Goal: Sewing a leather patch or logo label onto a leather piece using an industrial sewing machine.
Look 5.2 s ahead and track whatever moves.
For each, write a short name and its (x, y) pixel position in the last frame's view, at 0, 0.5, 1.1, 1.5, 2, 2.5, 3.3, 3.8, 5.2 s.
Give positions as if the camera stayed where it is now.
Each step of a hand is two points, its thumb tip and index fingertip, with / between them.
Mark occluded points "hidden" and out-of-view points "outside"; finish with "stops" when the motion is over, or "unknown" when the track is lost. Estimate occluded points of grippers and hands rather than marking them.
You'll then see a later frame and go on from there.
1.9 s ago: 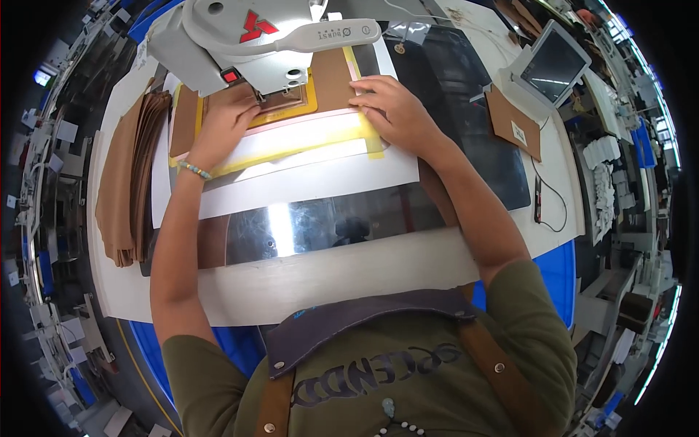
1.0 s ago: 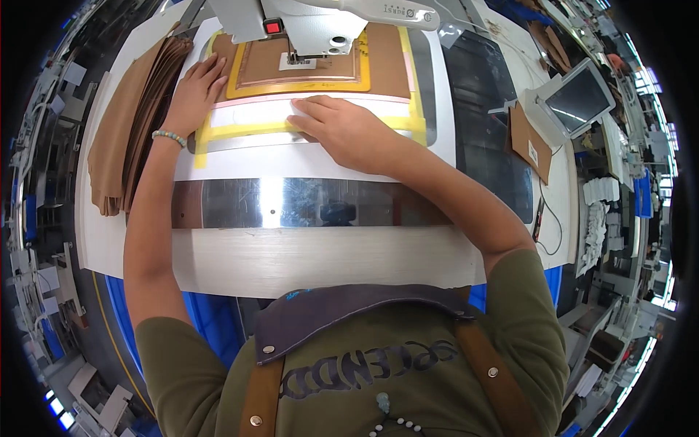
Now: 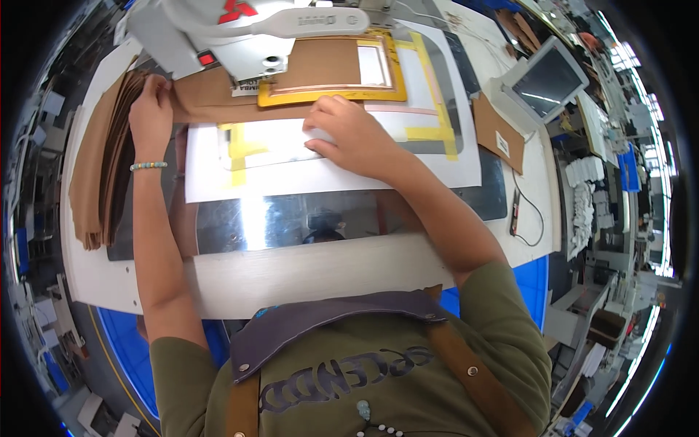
brown leather panel with sewn pocket and logo label: (260, 83) (91, 269) (175, 345) (166, 353) hidden hidden hidden hidden hidden
thin white backing sheet: (293, 140) (322, 141) (317, 135) (303, 142) (313, 135) (322, 122) (329, 76) (341, 72) (336, 73)
left hand: (166, 84)/(162, 80) (60, 342)/(52, 330) (183, 381)/(170, 383) (183, 371)/(165, 362) (247, 151)/(248, 133) (275, 126)/(272, 130) (273, 139)/(262, 104) (269, 132)/(258, 102) (266, 131)/(259, 103)
right hand: (308, 147)/(308, 134) (327, 137)/(329, 130) (327, 132)/(327, 125) (310, 138)/(309, 130) (322, 127)/(316, 118) (334, 105)/(330, 100) (297, 91)/(295, 88) (377, 76)/(376, 74) (381, 58)/(376, 60)

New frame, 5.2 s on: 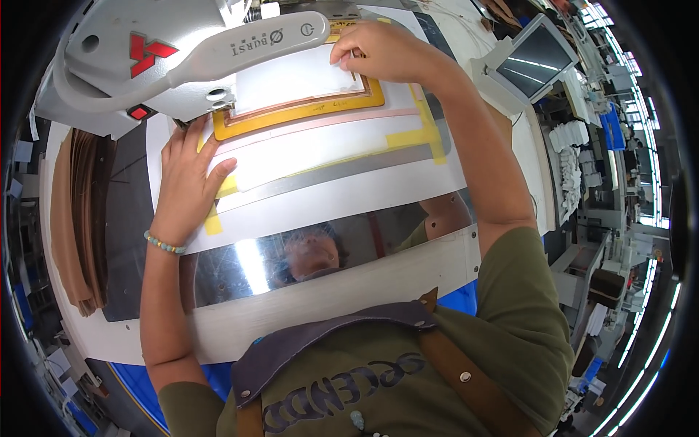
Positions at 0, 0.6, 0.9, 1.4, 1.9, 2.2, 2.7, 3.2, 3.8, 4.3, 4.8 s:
thin white backing sheet: (293, 85) (298, 80) (303, 81) (316, 75) stops
red and black thread snips on a cord: hidden hidden hidden hidden (506, 200) (535, 180) (360, 69) (342, 78) (343, 75) (340, 74) (340, 69)
left hand: (227, 161)/(215, 129) (203, 177)/(190, 134) (203, 178)/(190, 135) (196, 175)/(188, 134) (178, 172)/(166, 138) (203, 188)/(200, 166) (306, 242)/(313, 234) stops
right hand: (344, 54)/(338, 57) (349, 85)/(347, 82) (346, 86)/(349, 87) (444, 65)/(442, 56) (507, 200)/(512, 192) (538, 181)/(534, 177) (355, 76)/(367, 75) (344, 85)/(353, 78) (347, 83)/(351, 78) (340, 89)/(352, 77) (345, 87)/(354, 73)

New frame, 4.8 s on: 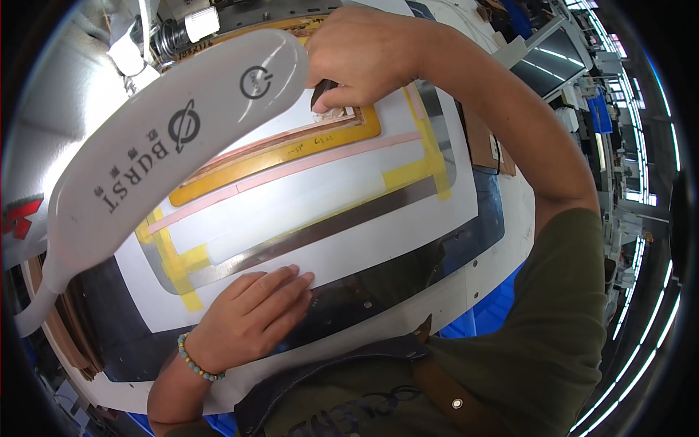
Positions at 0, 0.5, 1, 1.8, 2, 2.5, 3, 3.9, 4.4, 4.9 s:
thin white backing sheet: (286, 118) (286, 118) (286, 118) (223, 134) (224, 139) (255, 125) (258, 126) (252, 124) (265, 120) (259, 117)
red and black thread snips on a cord: (322, 91) (323, 94) (416, 78) (470, 133) (480, 146) (501, 175) stops
left hand: (293, 310)/(303, 296) (292, 310)/(303, 297) (295, 310)/(302, 294) (179, 238)/(162, 188) (178, 242)/(167, 193) (191, 240)/(181, 192) (202, 243)/(177, 190) (208, 240)/(177, 187) unknown
right hand: (328, 107)/(338, 85) (319, 117)/(328, 90) (393, 110)/(421, 83) (259, 123)/(249, 97) (269, 139)/(251, 102) (336, 109)/(313, 74) (359, 107)/(320, 74) (347, 127)/(311, 111) (385, 107)/(329, 80) (354, 121)/(319, 103)

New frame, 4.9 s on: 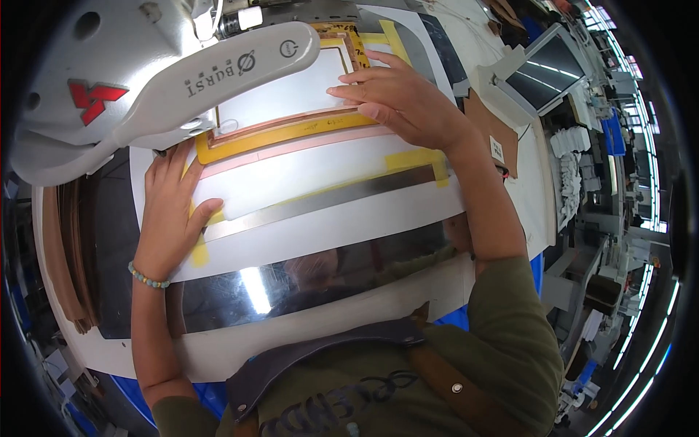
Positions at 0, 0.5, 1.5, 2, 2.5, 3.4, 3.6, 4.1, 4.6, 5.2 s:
plain brown leather panel: hidden hidden hidden (48, 248) (53, 191) (111, 238) (118, 227) (133, 248) (132, 245) (136, 241)
thin white backing sheet: (284, 96) (279, 95) (261, 93) (286, 90) stops
left hand: (222, 198)/(199, 155) (246, 200)/(219, 146) (180, 206)/(140, 163) (58, 259)/(56, 255) (57, 205)/(60, 197) (140, 279)/(138, 265) (86, 247)/(75, 225) (87, 233)/(87, 212) (63, 210)/(65, 208) (150, 319)/(134, 309)
right hand: (361, 107)/(334, 94) (358, 105)/(339, 92) (315, 105)/(301, 94) (305, 171)/(287, 160) (343, 160)/(327, 149) (226, 223)/(197, 218) (205, 212)/(174, 206) (218, 206)/(189, 199) (222, 204)/(192, 196) (215, 202)/(202, 199)

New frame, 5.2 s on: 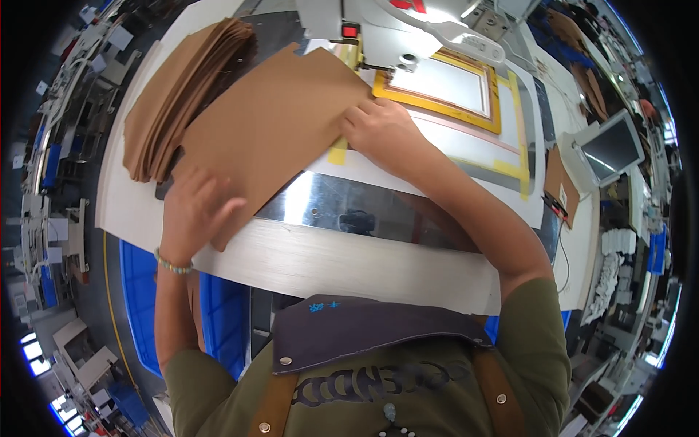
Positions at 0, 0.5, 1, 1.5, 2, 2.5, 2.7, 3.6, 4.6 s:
plain brown leather panel: (268, 126) (273, 123) (278, 114) (287, 102) (334, 87) (433, 80) (437, 81) (432, 83) (441, 86)
left hand: (230, 199)/(223, 178) (227, 210)/(221, 192) (214, 217)/(219, 198) (196, 194)/(201, 180) (229, 135)/(238, 122) (321, 96)/(335, 81) (327, 103)/(342, 85) (335, 117)/(343, 90) (324, 119)/(338, 92)
right hand: (359, 133)/(350, 124) (370, 125)/(367, 119) (370, 128)/(370, 127) (382, 128)/(384, 129) (431, 135)/(432, 136) (505, 147)/(505, 146) (505, 154)/(510, 141) (508, 166)/(514, 143) (504, 168)/(514, 144)

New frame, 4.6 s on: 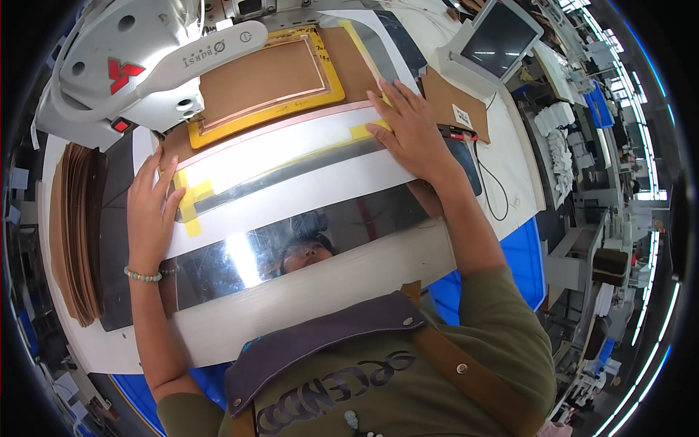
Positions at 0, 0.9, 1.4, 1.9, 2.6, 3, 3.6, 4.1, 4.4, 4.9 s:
red and black thread snips on a cord: (458, 132) (446, 130) (387, 266) (80, 206) (81, 197) (82, 198) (81, 196) (89, 208) (123, 231) (227, 276)
left hand: (175, 190)/(173, 158) (92, 192)/(86, 178) (74, 208)/(73, 203) (70, 209)/(70, 206) (71, 211)/(72, 208) (72, 212)/(73, 209) (71, 213)/(73, 211) (67, 221)/(68, 217) (95, 232)/(106, 221) (212, 269)/(207, 254)
right hand: (371, 127)/(373, 95) (463, 136)/(452, 115) (403, 222)/(390, 226) (82, 217)/(93, 201) (85, 203)/(95, 191) (85, 203)/(96, 193) (84, 204)/(95, 193) (96, 218)/(106, 204) (140, 240)/(144, 216) (242, 288)/(246, 260)

